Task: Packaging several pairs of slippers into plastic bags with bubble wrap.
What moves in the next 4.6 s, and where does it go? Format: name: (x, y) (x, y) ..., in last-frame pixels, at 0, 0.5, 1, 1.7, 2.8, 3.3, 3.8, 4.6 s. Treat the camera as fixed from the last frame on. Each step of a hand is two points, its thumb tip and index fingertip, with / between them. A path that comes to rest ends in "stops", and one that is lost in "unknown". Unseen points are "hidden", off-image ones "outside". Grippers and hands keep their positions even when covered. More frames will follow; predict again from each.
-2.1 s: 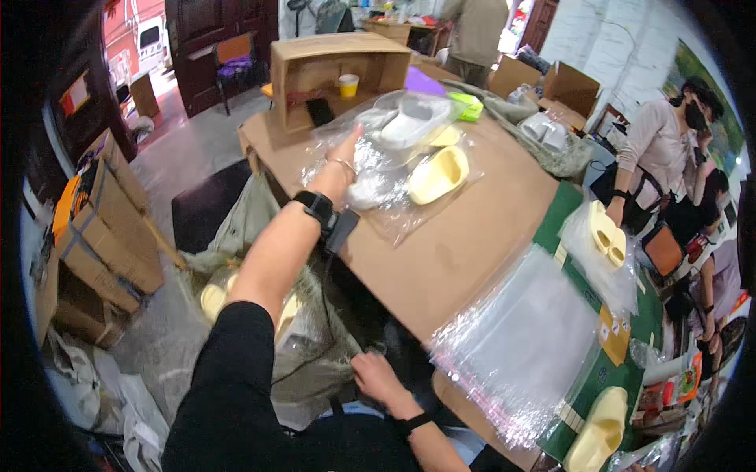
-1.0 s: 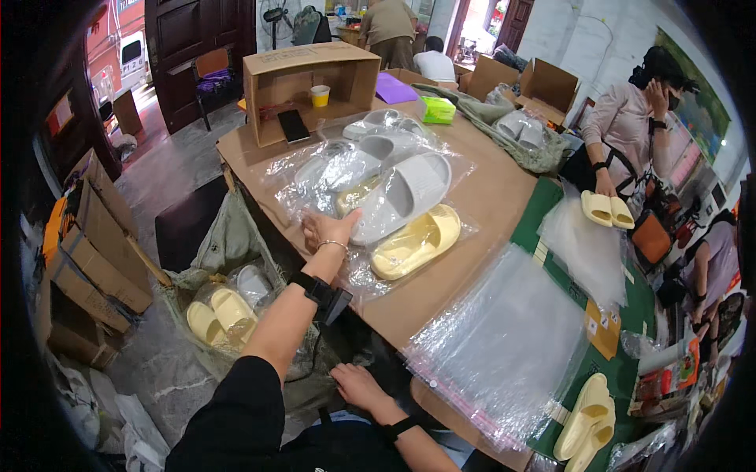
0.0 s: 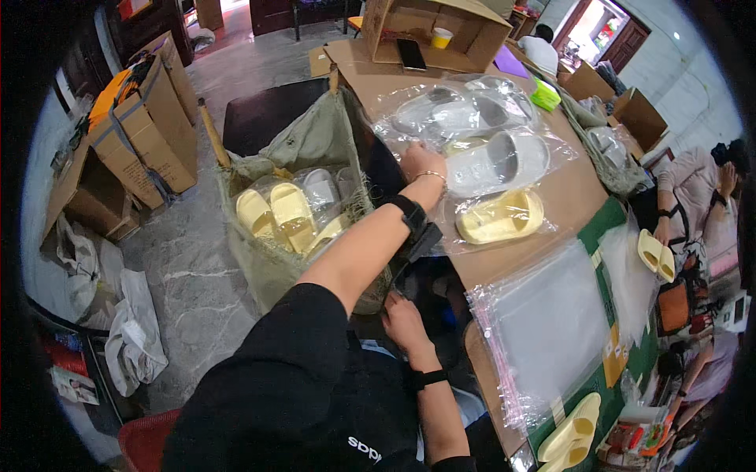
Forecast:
bagged pair of gray slippers: (487, 151) (490, 154) (550, 130) (279, 190) (297, 213) (269, 199) stops
bagged pair of yellow slippers: (499, 214) (505, 215) (527, 207) (278, 260) (314, 262) (319, 240) stops
green woven sack: (295, 206) (299, 210) (309, 211) (308, 233) (306, 222) (319, 228) (348, 224) (310, 173)
left hand: (429, 152)/(416, 147) (479, 170)/(474, 184) (531, 134)/(522, 141) (230, 221)/(237, 217) (252, 251)/(242, 249) (428, 97)/(396, 65) (477, 105)/(466, 81) (493, 132)/(487, 133)
right hand: (386, 314)/(388, 304) (384, 313)/(386, 300) (383, 314)/(380, 301) (376, 314)/(386, 309) (361, 323)/(360, 311) (377, 316)/(381, 308) (367, 304)/(367, 298) (360, 310)/(353, 302)

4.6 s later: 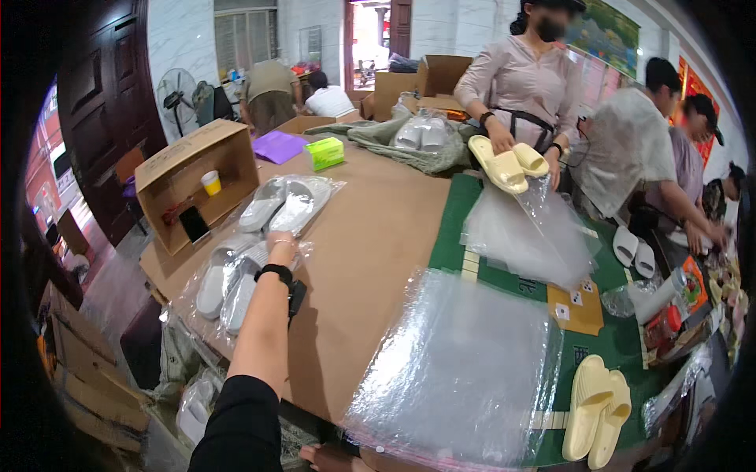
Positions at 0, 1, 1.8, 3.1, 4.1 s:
bagged pair of gray slippers: (233, 283) (233, 283) (244, 303) (210, 297) (193, 399)
bagged pair of gray slippers: (287, 205) (254, 267) (282, 267) (204, 275) (204, 386)
green woven sack: (189, 389) (236, 430) (245, 426) (244, 423) (225, 406)
left hand: (291, 238)/(288, 242) (205, 269)/(178, 253) (223, 259)/(225, 263) (194, 319)/(202, 323) (198, 376)/(196, 371)

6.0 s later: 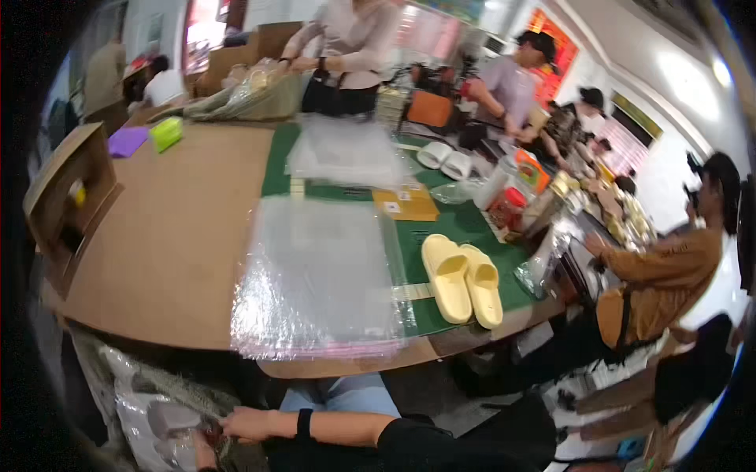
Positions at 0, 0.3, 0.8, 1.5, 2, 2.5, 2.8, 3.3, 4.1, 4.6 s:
bagged pair of gray slippers: (154, 434) (145, 401) (152, 427) (142, 442) stops
bagged pair of gray slippers: (159, 413) (161, 390) (142, 389) stops
green woven sack: (159, 407) (152, 379) (165, 411) (163, 420) (164, 419) (165, 416) (163, 423) (153, 410) stops
left hand: (194, 405)/(207, 404) (149, 385)/(139, 379) (202, 441)/(173, 420) outside outside outside (179, 425)/(166, 410) (194, 347)/(216, 366) (309, 314)/(297, 277) (351, 320)/(346, 288)
right hand: (244, 436)/(235, 430) (236, 437)/(229, 430) (252, 434)/(245, 432) (203, 429)/(199, 424) (222, 415)/(212, 413) (219, 408)/(213, 407) (229, 414)/(216, 413) (271, 407)/(275, 400) (404, 310)/(412, 294) (473, 291)/(485, 279)

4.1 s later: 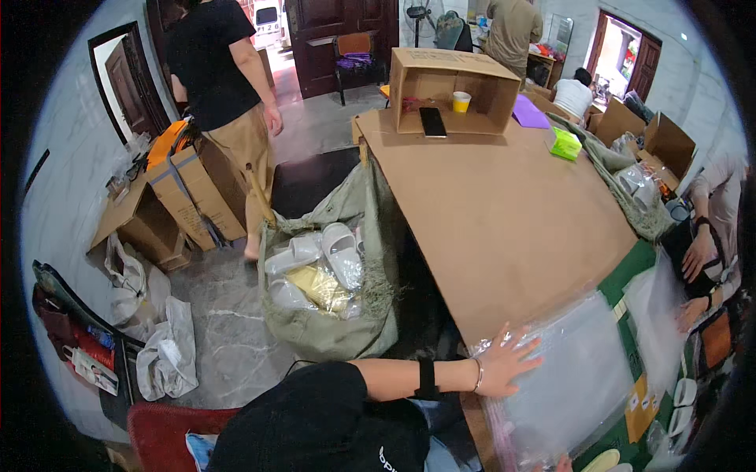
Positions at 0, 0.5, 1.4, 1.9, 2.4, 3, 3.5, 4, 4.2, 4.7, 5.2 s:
pair of gray ribbed slippers: hidden hidden hidden (649, 454) (561, 381) (558, 384) (561, 383) hidden hidden hidden hidden
left hand: (513, 389)/(542, 360) (521, 425)/(549, 404) (523, 422)/(548, 402) (523, 423)/(545, 405) (517, 413)/(537, 394) (514, 418)/(528, 403) (513, 414)/(529, 398) (504, 423)/(534, 413) (500, 422)/(535, 415) (521, 400)/(532, 404) (566, 399)/(562, 406)
right hand: (546, 462)/(564, 459) outside outside (608, 445)/(622, 435) (569, 395)/(581, 379) (551, 397)/(579, 383) (559, 390)/(565, 384) unknown

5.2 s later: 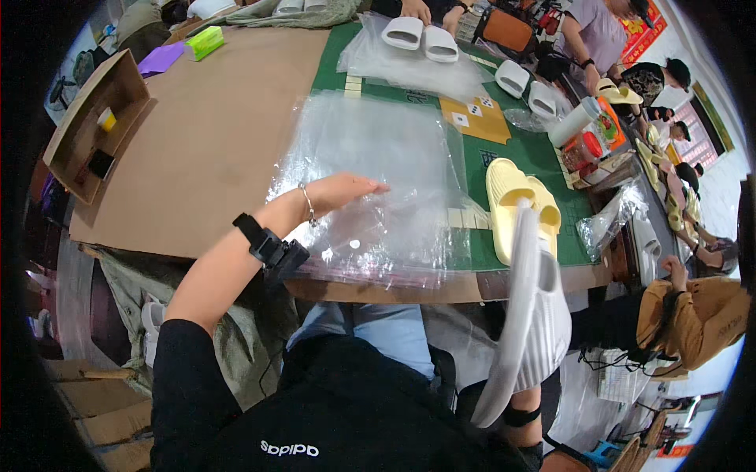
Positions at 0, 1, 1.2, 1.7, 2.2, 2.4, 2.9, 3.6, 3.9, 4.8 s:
pair of gray ribbed slippers: hidden (436, 292) (432, 288) (425, 290) (434, 276) (447, 269) (458, 245) (407, 165) (395, 177) (395, 177)
clear plastic bag: (372, 189) (370, 178) (354, 185) (363, 172) (376, 171) (384, 178) (381, 175) (443, 189) (400, 188) (403, 184)
left hand: (386, 185)/(397, 191) (409, 204)/(406, 164) (435, 262)/(458, 206) (445, 208)/(441, 202) (431, 211)/(434, 198) (425, 228)/(445, 211) (417, 200)/(429, 181) (423, 309)/(450, 277) (281, 261)/(313, 254) (414, 301)/(412, 262)

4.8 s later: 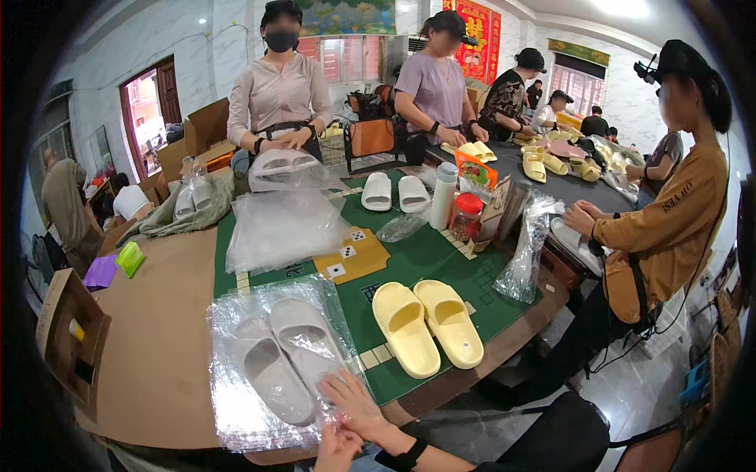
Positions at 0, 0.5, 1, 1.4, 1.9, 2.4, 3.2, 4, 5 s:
pair of gray ribbed slippers: (291, 358) (291, 358) (286, 358) (279, 349) (245, 347) (172, 374) stops
clear plastic bag: (289, 363) (292, 359) (284, 364) (281, 361) (249, 358) (172, 376) (171, 383) stops
pair of yellow slippers: (428, 327) (428, 327) (428, 327) (428, 327) (428, 327) (428, 327) (428, 327) (417, 328) (402, 433)
left hand: (357, 440)/(341, 411) (326, 396)/(303, 371) (327, 378)/(298, 350) (308, 358)/(283, 340) (265, 356)/(248, 336) (177, 370)/(167, 357) (268, 436)/(258, 402) (283, 423)/(278, 400) (282, 386)/(285, 376)
right hand: (334, 416)/(324, 383) (335, 423)/(322, 389) (336, 433)/(322, 422) outside/(261, 456) (350, 399)/(352, 372) (335, 420)/(332, 397) (335, 421)/(331, 398) (408, 327)/(412, 315) (407, 444)/(407, 421)

